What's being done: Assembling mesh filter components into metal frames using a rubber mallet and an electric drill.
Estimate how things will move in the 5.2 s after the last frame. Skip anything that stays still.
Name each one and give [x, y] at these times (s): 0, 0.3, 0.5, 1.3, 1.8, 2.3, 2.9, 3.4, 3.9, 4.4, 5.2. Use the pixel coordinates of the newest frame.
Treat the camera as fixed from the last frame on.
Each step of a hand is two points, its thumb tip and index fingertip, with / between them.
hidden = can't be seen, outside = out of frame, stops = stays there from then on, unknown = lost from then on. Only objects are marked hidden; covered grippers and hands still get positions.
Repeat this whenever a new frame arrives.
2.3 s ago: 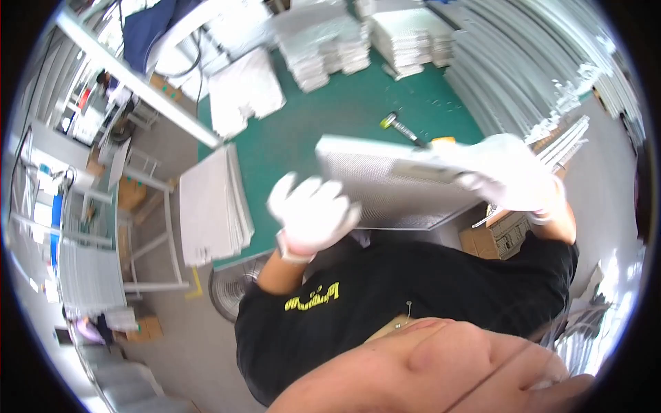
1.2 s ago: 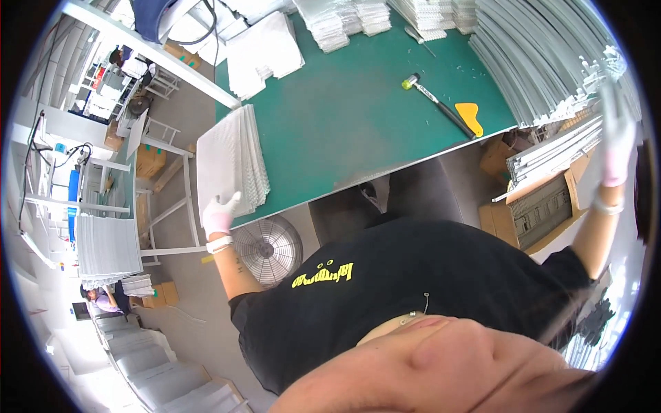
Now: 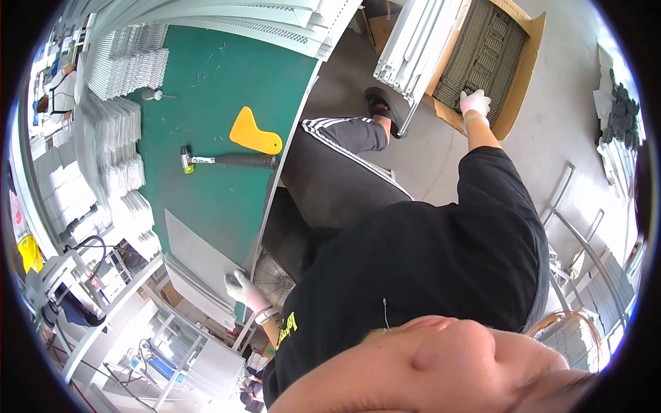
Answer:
notched fine mesh sheet: [201, 253] [199, 253] [201, 257] [210, 246] [224, 237] [224, 237] [224, 237] hidden hidden hidden hidden
notched metal mesh sheet: hidden hidden hidden hidden [129, 208] [137, 213] [197, 269] [217, 252] [222, 247] [226, 240] [208, 225]
bunch of gray plastic latches: [472, 92] [472, 93] [468, 93] [256, 126] [223, 45] [173, 117] stops
left hand: [234, 272]/[225, 274] [237, 270]/[226, 273] [238, 268]/[228, 272] [234, 242]/[213, 239] [149, 233]/[142, 242] [127, 248]/[125, 257] [244, 299]/[232, 301] [256, 283]/[240, 286] [257, 281]/[243, 281] [259, 280]/[245, 279] [245, 266]/[228, 257]
right hand: [461, 93]/[478, 96] [462, 94]/[483, 99] [464, 97]/[486, 99] [256, 114]/[252, 93] [210, 52]/[216, 20] [237, 137]/[231, 110] [214, 250]/[183, 227] [233, 231]/[204, 213] [238, 231]/[214, 219] [239, 230]/[219, 218] [88, 139]/[83, 119]

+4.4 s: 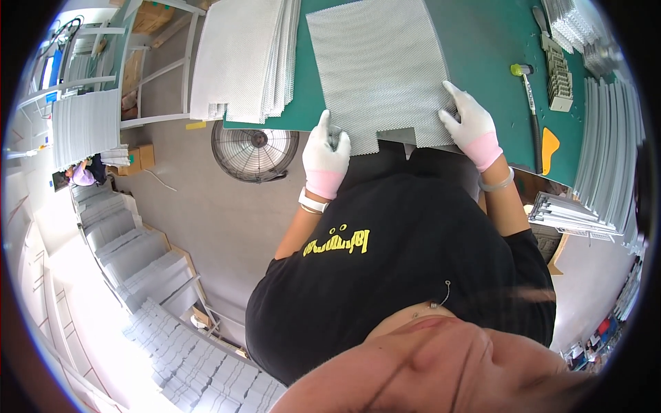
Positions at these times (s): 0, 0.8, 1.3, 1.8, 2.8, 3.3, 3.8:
notched metal mesh sheet: [379, 74] [400, 50] stops
notched coarse mesh sheet: hidden outside outside outside hidden [415, 6] [389, 38]
left hand: [345, 135]/[326, 112] [352, 109]/[356, 82] [350, 106]/[325, 70] [361, 90]/[334, 49] unknown

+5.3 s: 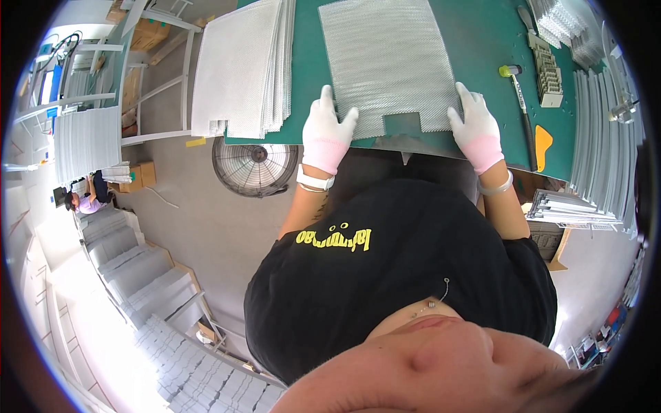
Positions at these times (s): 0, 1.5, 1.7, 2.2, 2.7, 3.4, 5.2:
notched metal mesh sheet: outside outside outside outside outside outside [381, 58]
left hand: [356, 110]/[323, 88] [354, 70]/[324, 48] [356, 56]/[326, 37] [350, 58]/[321, 38] [356, 112]/[333, 80] [348, 93]/[331, 66] [352, 93]/[324, 69]
right hand: [450, 108]/[458, 83] [440, 26]/[450, 12] [431, 32]/[441, 13] outside outside outside [422, 114]/[447, 84]

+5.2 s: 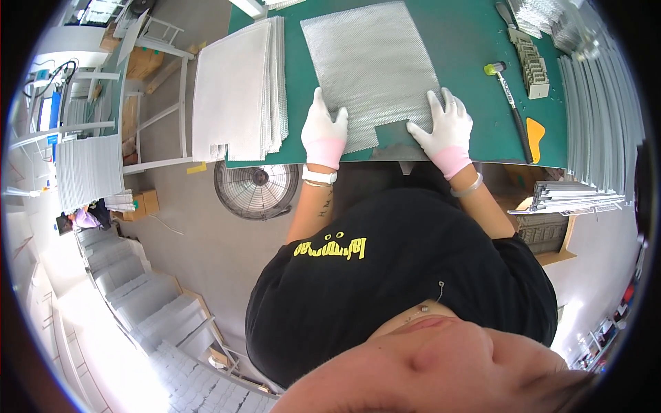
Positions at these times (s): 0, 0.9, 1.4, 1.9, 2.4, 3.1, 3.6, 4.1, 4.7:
notched silver mesh sheet: hidden outside outside [369, 58] [374, 75] [385, 86] [387, 97] [385, 105] [385, 104]
gray plastic latch: hidden hidden hidden hidden hidden [537, 91] [421, 191] [411, 175] [407, 177]
left hand: [345, 109]/[317, 88] [335, 125]/[311, 96] [404, 100]/[396, 70] [341, 109]/[313, 85] [363, 117]/[329, 89] [366, 134]/[352, 94] [377, 165]/[389, 165] [385, 166]/[392, 164] [396, 169]/[402, 169]
right hand: [415, 123]/[435, 90] outside [492, 32]/[525, 8] [439, 103]/[455, 58] [427, 108]/[438, 75] [540, 93]/[538, 75] [431, 180]/[426, 173] [416, 167]/[409, 162] [430, 158]/[424, 160]

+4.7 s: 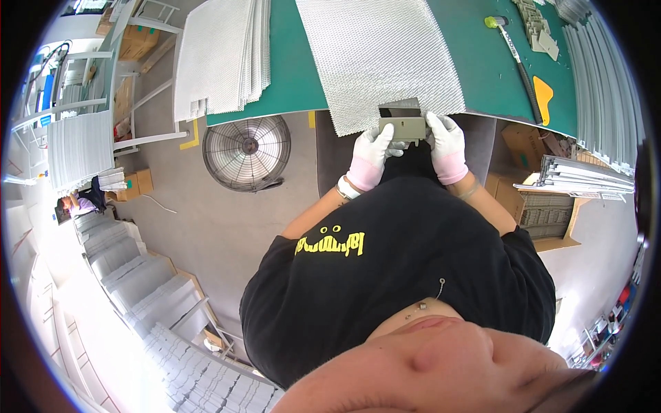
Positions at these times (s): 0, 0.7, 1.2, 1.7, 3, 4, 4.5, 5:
notched silver mesh sheet: [377, 57] [381, 56] [401, 76] [405, 67] [437, 41] stops
gray plastic latch: [402, 129] [405, 125] [446, 140] [441, 130] [394, 45] stops
bendable metal frame strip: hidden hidden hidden hidden [463, 137] [468, 151] [458, 149] [458, 152]
left hand: [390, 125]/[397, 127] [397, 157]/[406, 157] [441, 126]/[452, 93] [430, 113]/[444, 85] [255, 109]/[279, 103] [420, 125]/[431, 127] [452, 56]/[458, 53] [443, 36]/[460, 47]
right hand: [428, 114]/[421, 117] [411, 127]/[400, 131] [458, 129]/[444, 126] [433, 116]/[421, 117] [567, 182]/[562, 170] [462, 58]/[445, 59] [464, 106]/[463, 79] [463, 111]/[467, 85]

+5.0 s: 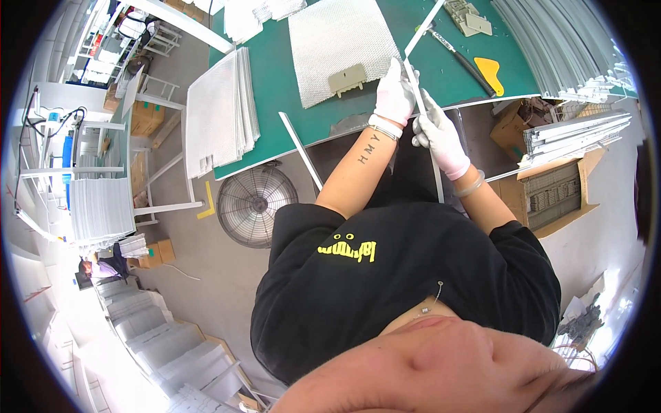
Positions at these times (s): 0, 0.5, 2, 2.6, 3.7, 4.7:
notched silver mesh sheet: [341, 45] [341, 45] [305, 42] outside outside [318, 27]
gray plastic latch: [347, 78] [347, 78] [354, 111] [309, 18] [323, 26] [336, 74]
bendable metal frame strip: [433, 155] [432, 158] [445, 141] [351, 115] [341, 101] [335, 97]
left hand: [387, 60]/[404, 63] [387, 60]/[401, 61] [290, 155]/[239, 127] [222, 72]/[214, 65] [241, 68]/[234, 70] [244, 84]/[242, 102]
right hand: [421, 115]/[420, 93] [417, 116]/[417, 92] [421, 72]/[408, 55] outside outside [411, 2]/[430, 12]

